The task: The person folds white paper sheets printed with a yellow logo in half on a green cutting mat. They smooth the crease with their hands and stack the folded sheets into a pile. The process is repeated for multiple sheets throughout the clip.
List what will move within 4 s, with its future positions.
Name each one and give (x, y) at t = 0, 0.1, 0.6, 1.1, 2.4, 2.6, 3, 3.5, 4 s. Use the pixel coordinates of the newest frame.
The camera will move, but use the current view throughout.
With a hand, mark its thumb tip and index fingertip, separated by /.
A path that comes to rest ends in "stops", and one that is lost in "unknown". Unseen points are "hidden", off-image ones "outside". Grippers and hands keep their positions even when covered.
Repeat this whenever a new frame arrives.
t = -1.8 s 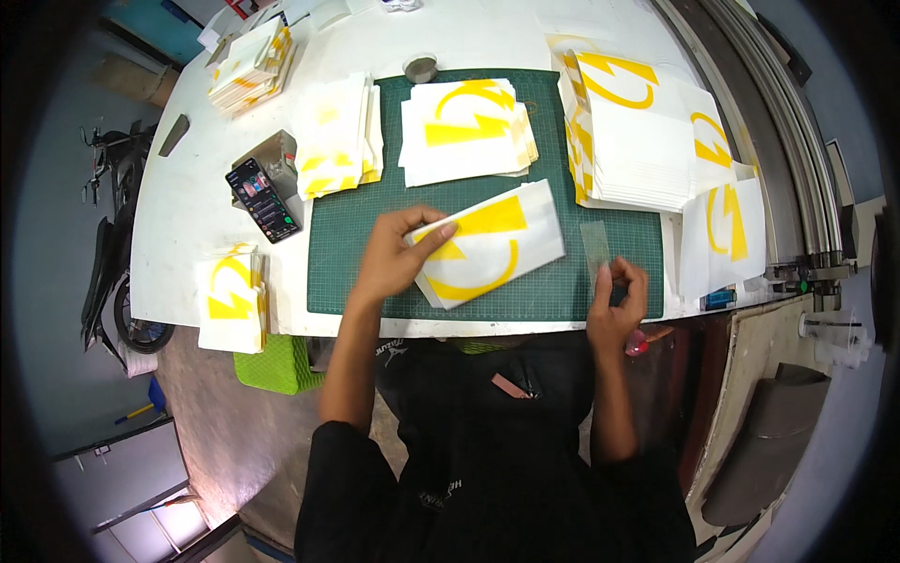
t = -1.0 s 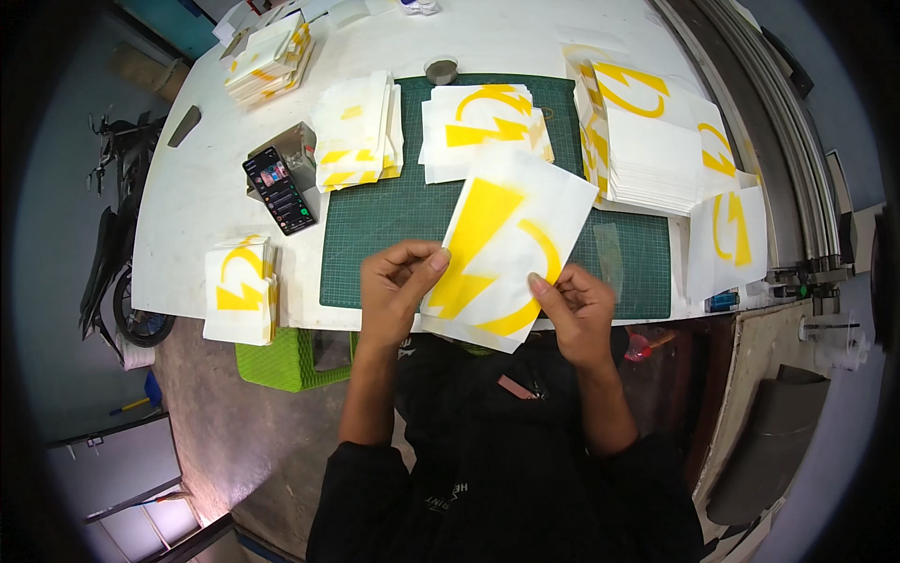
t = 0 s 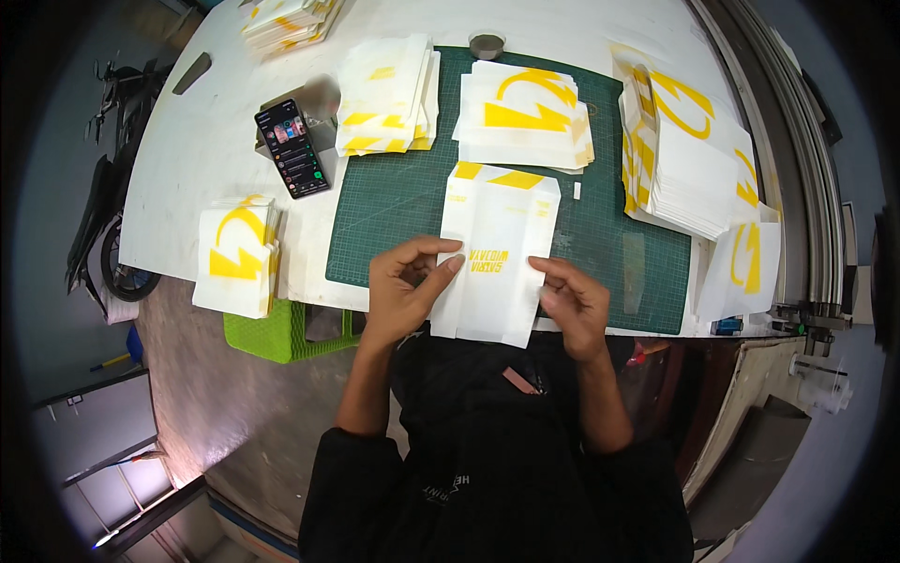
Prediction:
white paper sheet with yellow logo: (494, 255) (485, 251) (456, 244) (449, 234) (530, 8) outside outside outside outside
left hand: (457, 264)/(457, 245) (451, 260)/(449, 245) (423, 256)/(421, 246) (418, 259)/(392, 224) (426, 221)/(407, 205) (431, 221)/(412, 206) (441, 227)/(422, 209) stops
right hand: (538, 294)/(531, 260) (524, 285)/(522, 257) (499, 271)/(495, 255) (489, 264)/(484, 253) (530, 48)/(530, 49) outside outside outside outside

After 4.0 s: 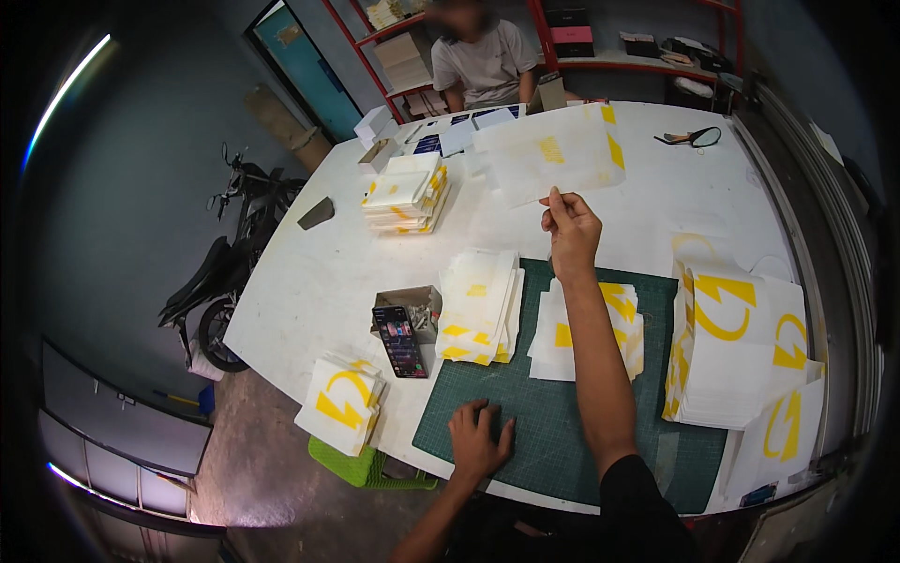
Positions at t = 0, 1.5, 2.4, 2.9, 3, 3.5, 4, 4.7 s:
white paper sheet with yellow logo: (551, 152) (559, 158) (553, 156) (537, 169) (517, 196) (481, 296) (479, 278) (472, 314)
left hand: (510, 423)/(495, 407) (511, 117)/(549, 108) (435, 163)/(453, 154) (485, 434)/(488, 425) (488, 434)/(489, 426) (498, 430)/(496, 424) stops
right hand: (553, 191)/(547, 201) (546, 199)/(537, 208) (554, 197)/(546, 206) (558, 209)/(558, 200) (562, 210)/(560, 197) (508, 299)/(514, 302) (521, 260)/(501, 249) (485, 359)/(480, 320)

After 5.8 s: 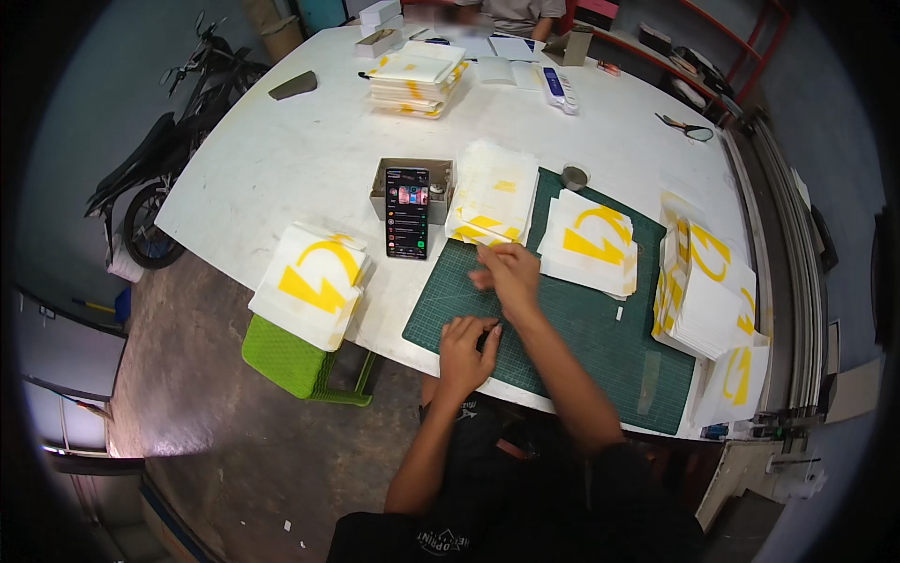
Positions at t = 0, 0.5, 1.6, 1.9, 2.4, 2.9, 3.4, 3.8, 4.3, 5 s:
white paper sheet with yellow logo: (591, 245) (593, 242) (600, 280) (603, 253) (681, 283) (604, 341) (617, 362) (619, 361) (620, 364) (615, 372)
white paper sheet with yellow logo: hidden hidden (578, 306) (588, 284) (606, 277) stops
left hand: (497, 329)/(495, 325) (498, 328)/(496, 322) (568, 285)/(566, 278) (587, 304)/(590, 289) (590, 272)/(594, 263) (563, 325)/(560, 311) (564, 353)/(560, 339) (574, 357)/(569, 338) (582, 358)/(580, 338) (587, 361)/(590, 340)
right hand: (483, 247)/(489, 248) (589, 285)/(590, 271) (581, 288)/(592, 305) (615, 263)/(622, 268) (701, 291)/(698, 293) (627, 347)/(628, 345) (621, 355)/(635, 343) (615, 365)/(631, 351) (605, 371)/(624, 360) (602, 372)/(619, 363)

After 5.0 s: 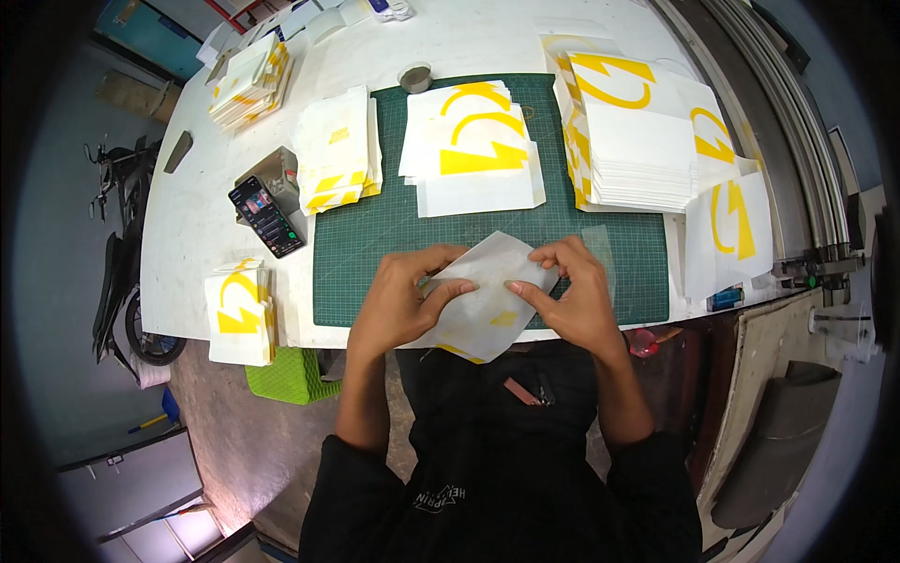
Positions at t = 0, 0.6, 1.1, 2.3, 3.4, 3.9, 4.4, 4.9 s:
white paper sheet with yellow logo: (485, 296) (469, 300) (463, 297) (459, 290) (488, 251) (491, 258) (490, 260) (485, 272)
left hand: (471, 284)/(469, 257) (463, 272)/(460, 241) (452, 269)/(453, 240) (464, 259)/(455, 244) (414, 248)/(390, 224) (429, 260)/(406, 232) (435, 275)/(428, 252) (425, 280)/(421, 265)
right hand: (515, 284)/(535, 264) (513, 292)/(526, 281) (515, 300)/(524, 270) (529, 365)/(486, 282) (533, 252)/(526, 253) (541, 258)/(534, 251) (544, 263)/(542, 248) (545, 269)/(545, 254)

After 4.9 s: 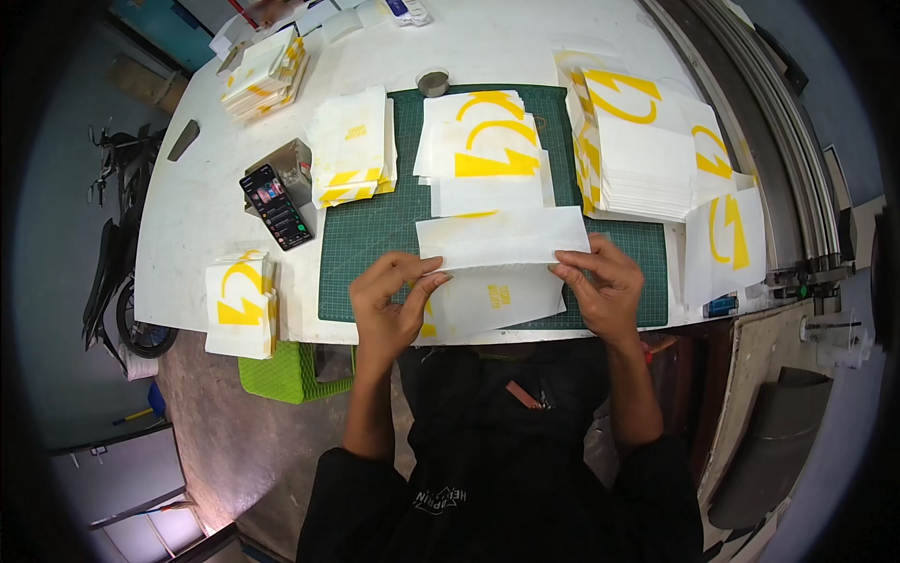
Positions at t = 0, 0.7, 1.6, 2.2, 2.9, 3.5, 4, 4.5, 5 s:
white paper sheet with yellow logo: (499, 270) (510, 284) (496, 260) (458, 266) (468, 276) stops
left hand: (439, 276)/(437, 260) (492, 285)/(495, 279) (432, 247)/(432, 252) (388, 251)/(393, 258) (418, 278)/(415, 278) (418, 287)/(421, 279) (420, 290)/(425, 279) (419, 290)/(433, 272) (419, 290)/(436, 270)
right hand: (555, 270)/(556, 255) (532, 287)/(528, 281) (504, 290)/(516, 239) (529, 279)/(542, 253) (525, 269)/(525, 266) (488, 289)/(493, 276) (527, 290)/(525, 281) (473, 314)/(465, 286) (530, 289)/(513, 268)

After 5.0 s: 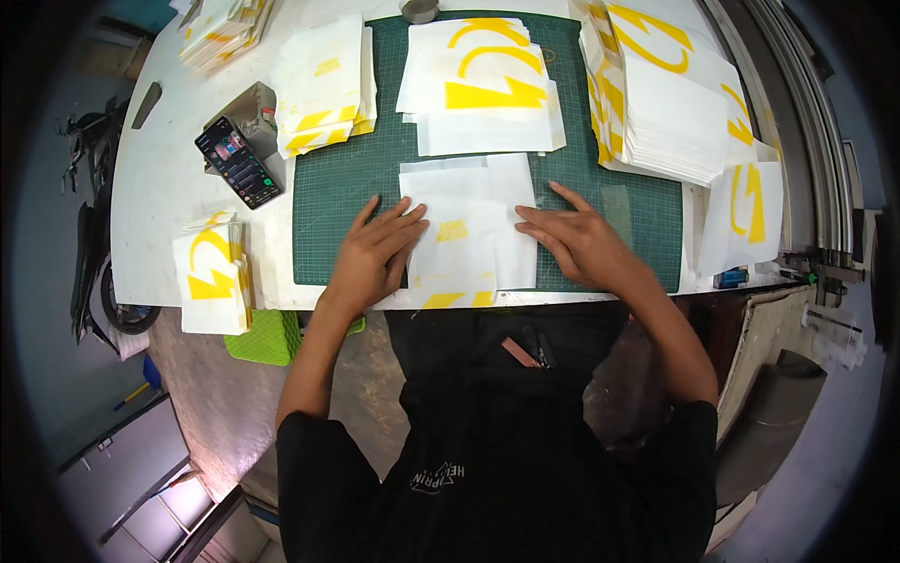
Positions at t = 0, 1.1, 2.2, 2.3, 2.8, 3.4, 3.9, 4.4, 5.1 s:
left hand: (405, 243)/(424, 220) (488, 263)/(492, 211) unknown
right hand: (533, 244)/(515, 219) (538, 295)/(532, 242) (523, 270)/(534, 255) (516, 268)/(531, 249) (548, 304)/(544, 260) (546, 305)/(540, 265) (529, 279)/(516, 228) (532, 220)/(553, 177) (507, 188)/(515, 167)

